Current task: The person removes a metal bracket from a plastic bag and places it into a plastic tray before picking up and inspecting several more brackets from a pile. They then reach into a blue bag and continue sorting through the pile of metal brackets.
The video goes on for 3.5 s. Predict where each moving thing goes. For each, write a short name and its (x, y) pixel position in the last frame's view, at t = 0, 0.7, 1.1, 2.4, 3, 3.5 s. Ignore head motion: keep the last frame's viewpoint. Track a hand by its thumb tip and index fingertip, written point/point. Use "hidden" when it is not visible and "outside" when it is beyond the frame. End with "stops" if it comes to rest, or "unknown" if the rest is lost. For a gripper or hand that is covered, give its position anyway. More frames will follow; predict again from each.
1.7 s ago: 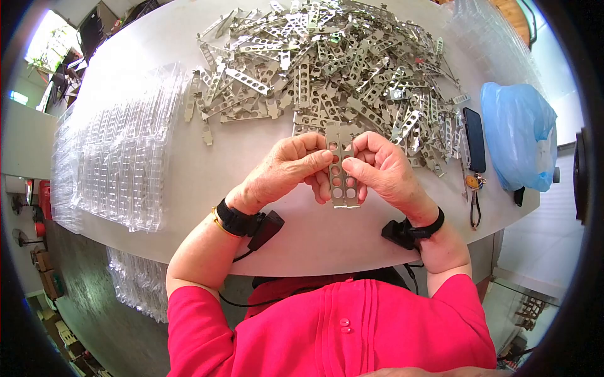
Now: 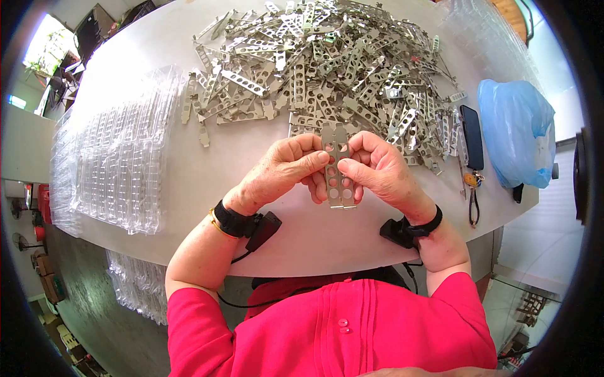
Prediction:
perforated metal bracket: hidden (343, 168) (339, 164) (349, 146) (341, 161) (340, 162)
left hand: (328, 152)/(331, 162) (330, 156)/(333, 168) (328, 151)/(335, 162) (323, 150)/(319, 124) (325, 151)/(321, 130) (325, 153)/(322, 129)

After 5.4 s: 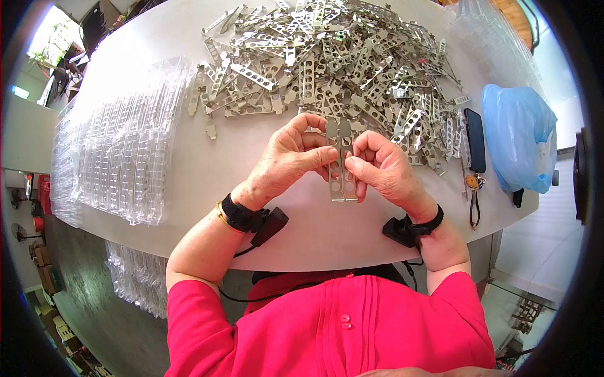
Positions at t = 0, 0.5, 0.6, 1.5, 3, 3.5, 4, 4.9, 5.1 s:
perforated metal bracket: (334, 159) (334, 159) (335, 160) (340, 163) (339, 165) (339, 176) (350, 162) (366, 133) (358, 131)
perforated metal bracket: hidden (351, 154) (349, 157) (345, 161) (342, 162) (340, 176) (351, 162) (367, 134) (359, 131)
left hand: (334, 149)/(332, 128) (335, 148)/(329, 128) (335, 148)/(330, 129) (338, 154)/(338, 145) (339, 153)/(337, 150) (342, 159)/(341, 156) (345, 163)/(345, 150) (339, 162)/(342, 132) (331, 152)/(336, 131)

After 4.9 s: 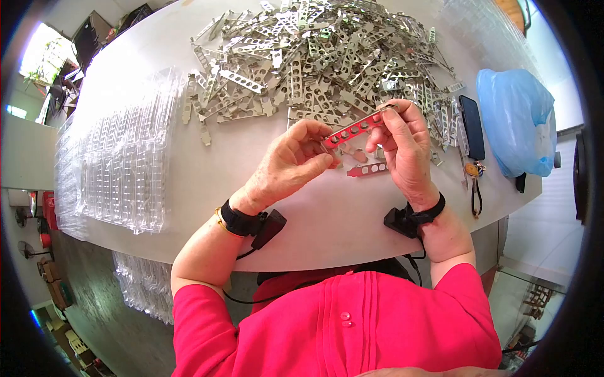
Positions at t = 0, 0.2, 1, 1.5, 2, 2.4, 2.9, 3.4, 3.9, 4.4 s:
perforated metal bracket: (355, 128) (347, 126) (340, 127) (338, 132) (337, 132) (334, 130) (340, 143) (350, 162) (336, 147) (338, 141)
perforated metal bracket: (356, 129) (348, 126) (341, 126) (339, 131) (338, 132) (335, 130) (342, 143) (351, 162) (336, 147) (340, 140)
left hand: (330, 160)/(332, 129) (321, 150)/(325, 129) (314, 136)/(316, 126) (318, 139)/(319, 124) (317, 137)/(320, 127) (322, 143)/(316, 115) (330, 154)/(334, 138) (340, 165)/(344, 159) (338, 156)/(342, 159) (333, 150)/(336, 155)
right hand: (392, 112)/(385, 108) (386, 114)/(381, 110) (364, 129)/(365, 120) (360, 134)/(362, 126) (360, 134)/(361, 126) (361, 132)/(363, 125) (362, 148)/(362, 142) (362, 163)/(363, 158) (345, 149)/(343, 142) (495, 72)/(489, 68)

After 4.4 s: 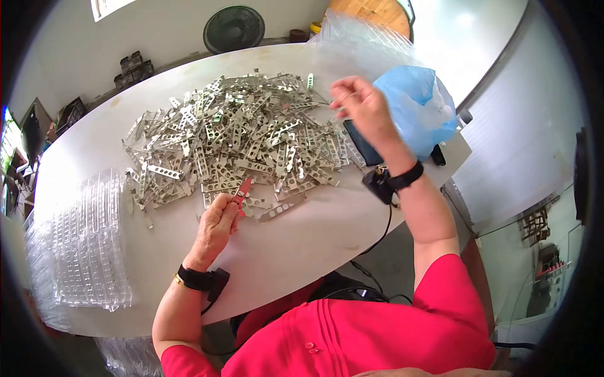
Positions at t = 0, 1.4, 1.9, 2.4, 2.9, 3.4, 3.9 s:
perforated metal bracket: (239, 197) (235, 199) (232, 198) (230, 197) (225, 197) (219, 197) (195, 187)
perforated metal bracket: (240, 196) (236, 198) (233, 197) (231, 196) (225, 196) (220, 196) (196, 185)
small clear plastic bag: hidden hidden (424, 111) (417, 87) (403, 86) (228, 175) (209, 184)
left hand: (236, 205)/(241, 208) (234, 205)/(239, 209) (230, 203)/(235, 208) (227, 202)/(233, 208) (223, 199)/(230, 206) (215, 200)/(226, 204) (194, 189)/(206, 190)
right hand: (336, 91)/(334, 90) (403, 112)/(409, 104) (423, 101)/(421, 101) (431, 80)/(427, 77) (416, 79)/(410, 76) (256, 174)/(250, 174) (243, 190)/(238, 191)

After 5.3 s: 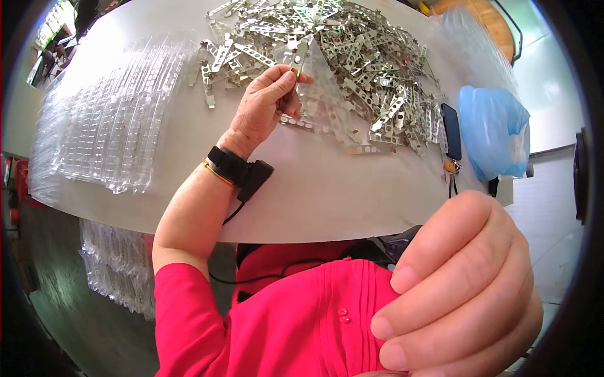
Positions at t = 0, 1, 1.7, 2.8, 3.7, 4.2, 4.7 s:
perforated metal bracket: (293, 74) (296, 73) (296, 71) (297, 68) (341, 108) (328, 103) (328, 108)
perforated metal bracket: (294, 73) (297, 72) (297, 70) (298, 67) (342, 107) (328, 103) (328, 108)
small clear plastic bag: (319, 94) (323, 93) (323, 93) (322, 89) (384, 63) (367, 62) (362, 67)
left hand: (292, 73)/(303, 79) (293, 74)/(304, 78) (291, 75)/(303, 81) (294, 72)/(305, 80) (331, 108)/(336, 121) (329, 100)/(337, 91) (329, 107)/(336, 100)
right hand: outside (450, 360)/(435, 359) (430, 346)/(415, 342) (352, 120)/(354, 109) (395, 70)/(391, 79) (366, 83)/(368, 90) (353, 105)/(352, 104)

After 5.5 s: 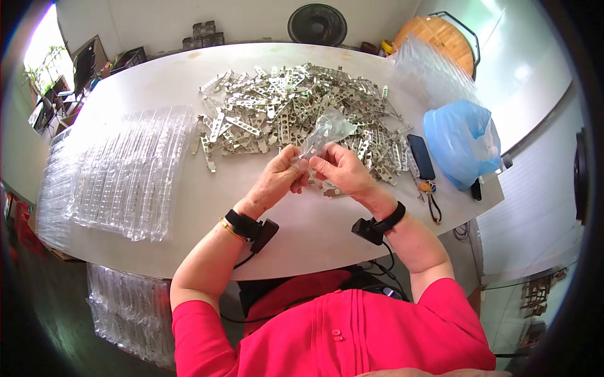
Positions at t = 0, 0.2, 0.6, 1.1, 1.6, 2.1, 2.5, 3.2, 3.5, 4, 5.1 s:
small clear plastic bag: (323, 138) (323, 136) (328, 131) (324, 138) (318, 141) (319, 150) (319, 146) (318, 152) (318, 155) (319, 158) (327, 163)
left hand: (304, 160)/(306, 161) (305, 162)/(307, 162) (308, 170)/(312, 155) (312, 176)/(312, 147) (309, 174)/(314, 152) (306, 172)/(309, 148) (307, 172)/(311, 153) (309, 171)/(312, 151) (308, 176)/(315, 157) (308, 179)/(317, 161) (305, 165)/(310, 161)
right hand: (313, 157)/(312, 160) (311, 159)/(313, 162) (320, 152)/(319, 154) (313, 173)/(311, 164) (312, 169)/(314, 168) (318, 168)/(320, 170) (320, 165)/(324, 165) (317, 171)/(317, 170) (330, 162)/(326, 154) (324, 154)/(320, 151) (338, 151)/(335, 151)

